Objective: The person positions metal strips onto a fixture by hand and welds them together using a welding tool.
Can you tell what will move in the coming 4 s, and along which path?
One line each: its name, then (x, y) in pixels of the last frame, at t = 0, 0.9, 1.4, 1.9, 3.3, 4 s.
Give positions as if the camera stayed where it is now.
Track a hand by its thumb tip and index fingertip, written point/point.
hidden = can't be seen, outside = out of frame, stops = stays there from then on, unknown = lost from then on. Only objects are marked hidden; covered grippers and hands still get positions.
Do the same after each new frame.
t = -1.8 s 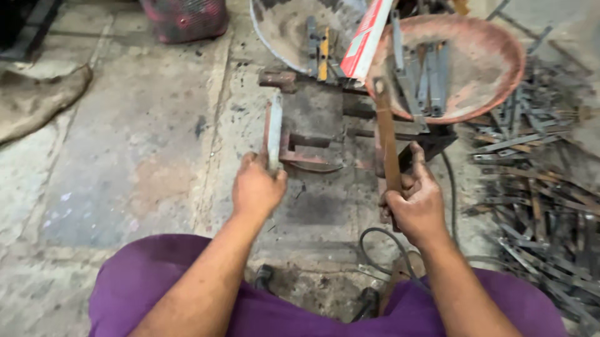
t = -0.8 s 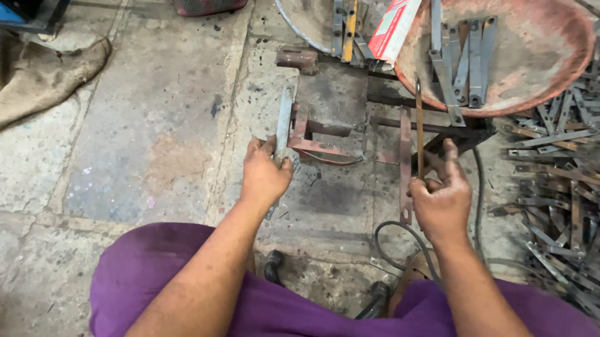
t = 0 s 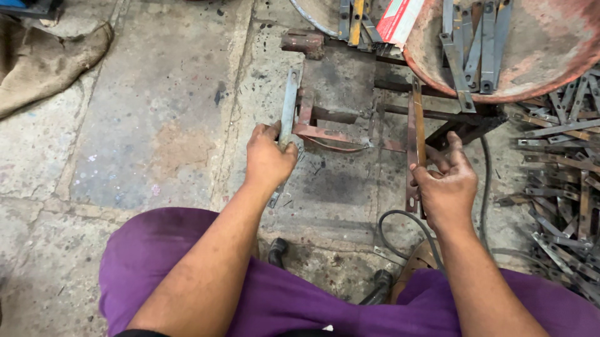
rusty brown metal strip: (420, 145) (418, 143) (415, 144) (411, 140) (415, 143) (411, 162)
left hand: (290, 145)/(280, 122) (290, 142)/(274, 120) (278, 127)/(258, 107) (278, 126)/(261, 108) (278, 122)/(261, 103) (346, 37)/(329, 32)
right hand: (415, 167)/(450, 133) (413, 166)/(452, 133) (408, 165)/(447, 133) (402, 162)/(440, 130) (406, 178)/(433, 139) (405, 178)/(442, 138)

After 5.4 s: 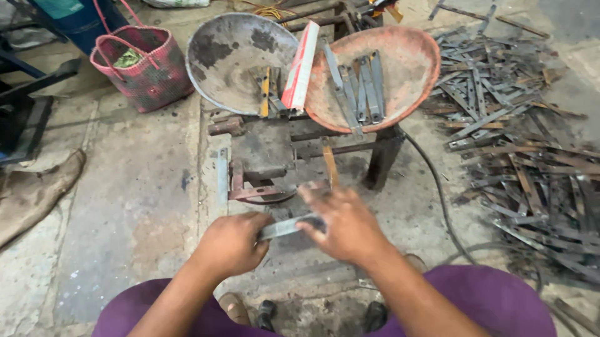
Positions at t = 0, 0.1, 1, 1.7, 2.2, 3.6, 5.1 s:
gray metal strip with center holes: (278, 228) (275, 238) (283, 243) (284, 195) (281, 183) (287, 186) (288, 183)
left hand: (263, 241)/(268, 224) (261, 252)/(264, 235) (276, 251)/(269, 241) (287, 204)/(289, 188) (283, 188)/(285, 176) (254, 195)/(262, 167) (271, 203)/(273, 170)
right hand: (300, 222)/(301, 182) (294, 240)/(295, 203) (294, 242)/(296, 211) (339, 180)/(349, 149) (374, 154)/(385, 132) (334, 190)/(323, 155) (332, 166)/(336, 122)

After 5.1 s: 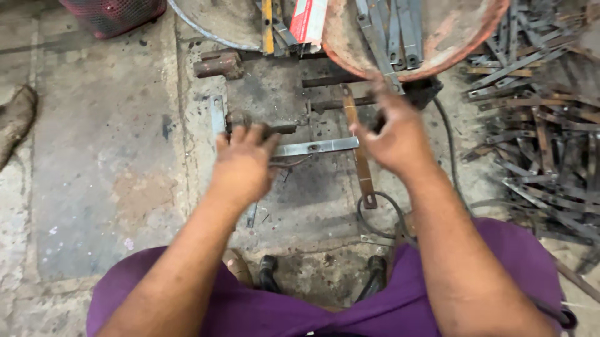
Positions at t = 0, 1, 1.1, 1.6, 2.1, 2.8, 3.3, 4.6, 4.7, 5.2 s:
gray metal strip with center holes: (292, 149) (281, 160) (280, 160) (279, 161) (278, 158) (280, 155) stops
red and black welding electrode holder: hidden hidden hidden outside outside (458, 252) (461, 257) (466, 274) (465, 272) (463, 267)
left hand: (275, 173)/(277, 135) (290, 194)/(292, 160) (288, 194)/(291, 161) (287, 198)/(291, 162) (286, 196)/(289, 158) (296, 194)/(289, 162) (300, 190)/(286, 157) (286, 180)/(287, 144) (288, 181)/(287, 145) (291, 184)/(288, 150)
right hand: (349, 133)/(364, 80) (579, 324)/(590, 316) (577, 330)/(583, 322) (597, 302)/(587, 296) outside (417, 284)/(514, 249) (418, 279)/(523, 248) (424, 297)/(514, 247) (422, 293)/(515, 248) (420, 287)/(516, 248)

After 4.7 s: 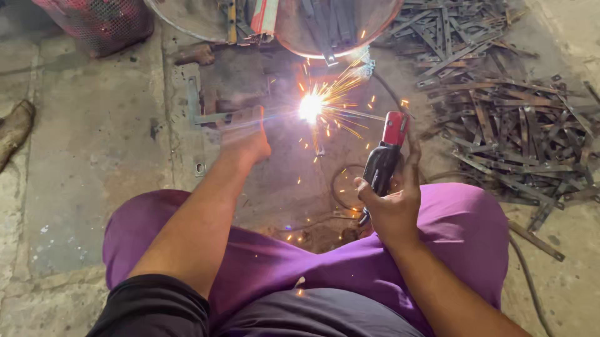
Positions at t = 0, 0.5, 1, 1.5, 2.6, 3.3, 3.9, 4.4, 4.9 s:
gray metal strip with center holes: (251, 114) (250, 113) (250, 111) (250, 112) (263, 110) (259, 112) (259, 112) (260, 108) (257, 113)
red and black welding electrode holder: (385, 159) (384, 159) (384, 159) (331, 169) (171, 201) (170, 195) (173, 195) (171, 189) (276, 137)
left hand: (260, 140)/(257, 110) (262, 139)/(258, 111) (262, 141)/(260, 114) (267, 148)/(261, 115) (280, 146)/(262, 111) (282, 125)/(267, 94) (280, 137)/(271, 113) (280, 139)/(276, 121) (264, 116)/(265, 98)
right hand: (360, 182)/(412, 134) (359, 181)/(414, 136) (356, 184)/(406, 138) (320, 203)/(368, 161) (203, 221)/(161, 199) (203, 224)/(158, 185) (203, 225)/(160, 183) (202, 220)/(160, 193) (257, 179)/(277, 120)

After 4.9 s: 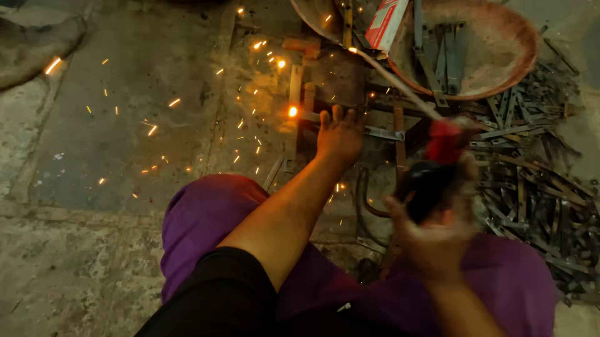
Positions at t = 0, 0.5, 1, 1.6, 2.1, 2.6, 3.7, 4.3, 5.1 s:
light gray metal strip: (293, 114) (293, 114) (311, 131) (324, 125) (331, 122) (326, 121) (329, 122) (341, 126) (269, 17)
rusty brown metal strip: (399, 139) (399, 139) (308, 19) (278, 21) (294, 19) (289, 20) (297, 17) outside (330, 98)
gray metal strip with center holes: (349, 126) (336, 123) (307, 61) (294, 56) (305, 52) (301, 50) (307, 51) (329, 33) (293, 58)
red and black welding electrode holder: (433, 176) (530, 186) (441, 185) (401, 173) (402, 173) (398, 170) (398, 173) (427, 165) (396, 162)
left hand: (356, 132)/(362, 114) (344, 126)/(343, 122) (311, 85)/(303, 83) (306, 74)/(303, 59) (314, 71)/(315, 59) (309, 71)/(308, 59) (314, 70)/(313, 54) (334, 70)/(337, 54) (305, 89)/(304, 93)
right hand: (381, 205)/(453, 163) (482, 205)/(558, 180) (421, 198)/(490, 176) (376, 195)/(438, 156) (377, 189)/(433, 154) (376, 189)/(431, 155) (375, 191)/(432, 154) (408, 169)/(456, 158) (375, 179)/(428, 146)

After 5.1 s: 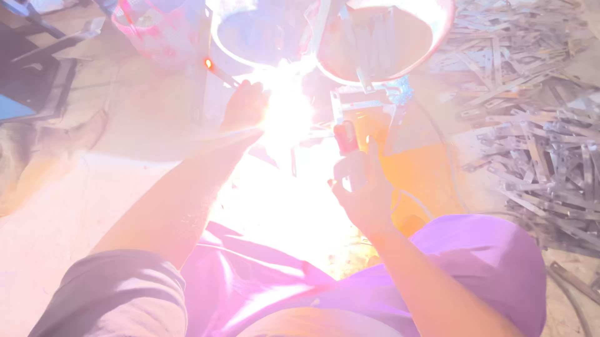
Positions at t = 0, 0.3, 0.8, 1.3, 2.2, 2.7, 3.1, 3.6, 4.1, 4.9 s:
light gray metal strip: (206, 64) (204, 59) (202, 57) (198, 54) (200, 55) (219, 76) (237, 96) hidden hidden hidden
rusty brown metal strip: (271, 116) (288, 137) (288, 133) (285, 122) (288, 131) (272, 159) (346, 212) hidden hidden hidden
gray metal strip with center holes: (242, 89) (242, 83) (242, 81) (240, 80) (242, 82) (236, 103) (300, 155) hidden hidden hidden
red and black welding electrode holder: (350, 159) (347, 158) (349, 159) (346, 159) (348, 160) (451, 179) (526, 299) (509, 314) hidden hidden
left hand: (263, 112)/(264, 116) (264, 109)/(264, 111) (269, 107)/(266, 109) (262, 106)/(262, 108) (266, 107)/(263, 105) (239, 106)/(233, 99) (301, 169)/(323, 157) (447, 42)/(457, 14) (331, 190)/(332, 170) (325, 196)/(335, 176)
right hand: (332, 181)/(375, 135) (328, 180)/(368, 132) (331, 183)/(374, 134) (329, 186)/(373, 141) (329, 183)/(362, 144) (458, 177)/(513, 170) (552, 310)/(572, 322) (540, 336)/outside (511, 152)/(578, 113) (402, 59)/(431, 28)

